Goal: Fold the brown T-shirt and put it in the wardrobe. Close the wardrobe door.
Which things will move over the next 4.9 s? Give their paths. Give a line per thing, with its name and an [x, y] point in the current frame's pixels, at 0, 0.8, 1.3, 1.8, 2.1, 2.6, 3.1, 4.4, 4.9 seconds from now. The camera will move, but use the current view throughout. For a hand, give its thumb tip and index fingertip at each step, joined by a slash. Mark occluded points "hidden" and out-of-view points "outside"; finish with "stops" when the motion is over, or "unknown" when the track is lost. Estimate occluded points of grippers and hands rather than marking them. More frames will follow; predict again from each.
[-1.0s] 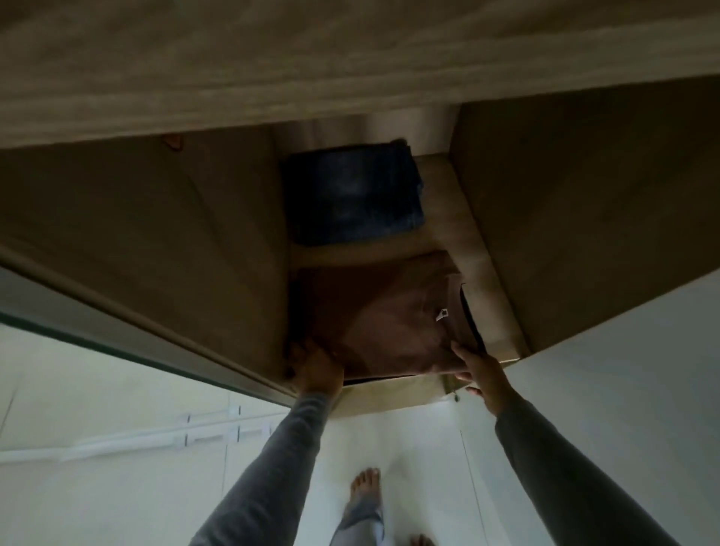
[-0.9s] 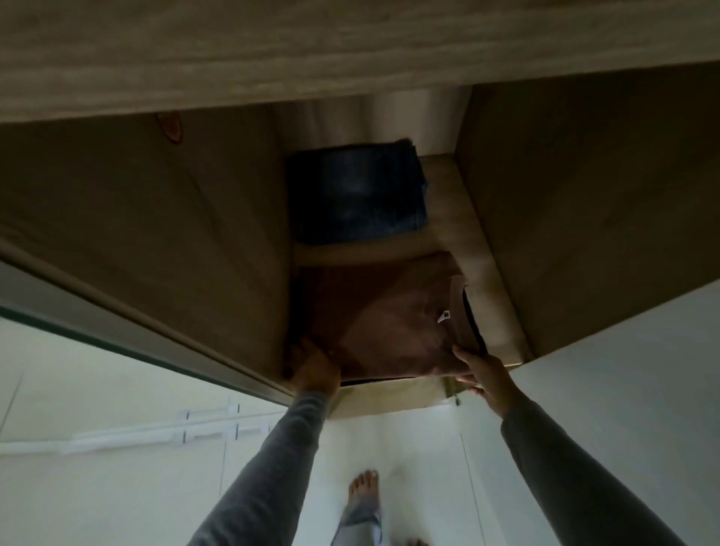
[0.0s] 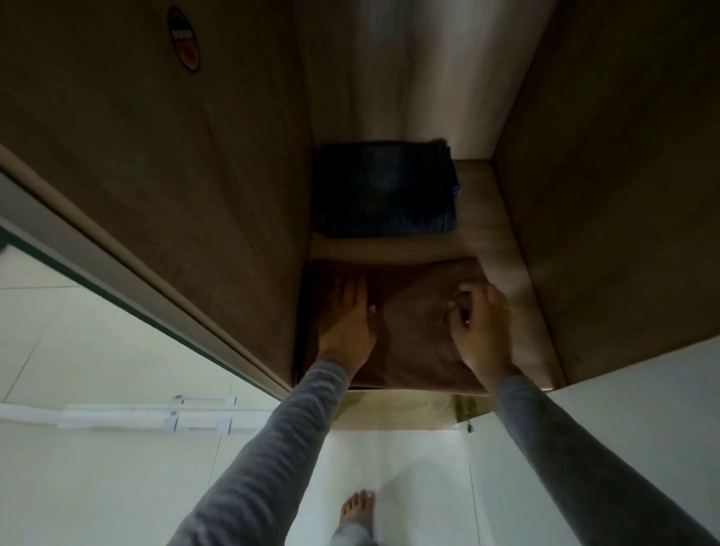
left hand: [371, 305]/[356, 276] [345, 343]/[319, 333] [365, 353]/[322, 307] unknown
right hand: [453, 302]/[460, 290] [445, 346]/[458, 332] [530, 369]/[526, 318] unknown

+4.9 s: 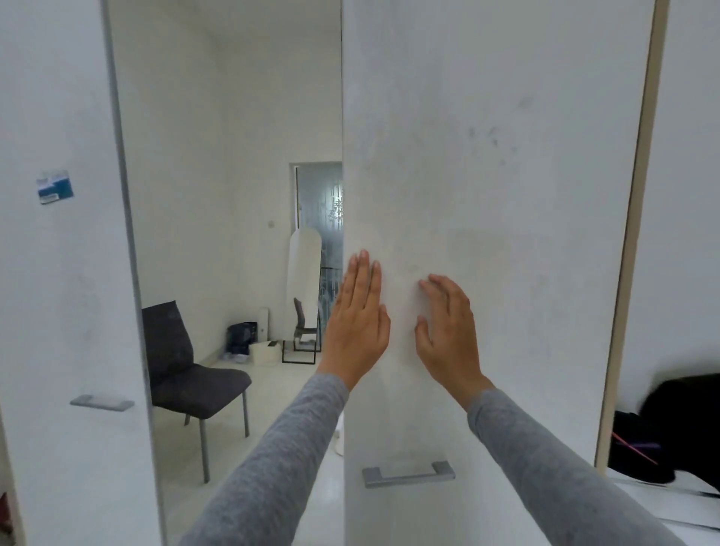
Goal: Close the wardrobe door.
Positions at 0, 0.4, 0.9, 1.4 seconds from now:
left hand: [379, 307]/[371, 264] [379, 291]/[367, 258] [380, 288]/[365, 257] [381, 295]/[365, 259]
right hand: [424, 318]/[425, 282] [425, 297]/[434, 262] [417, 294]/[434, 262] [428, 309]/[430, 266]

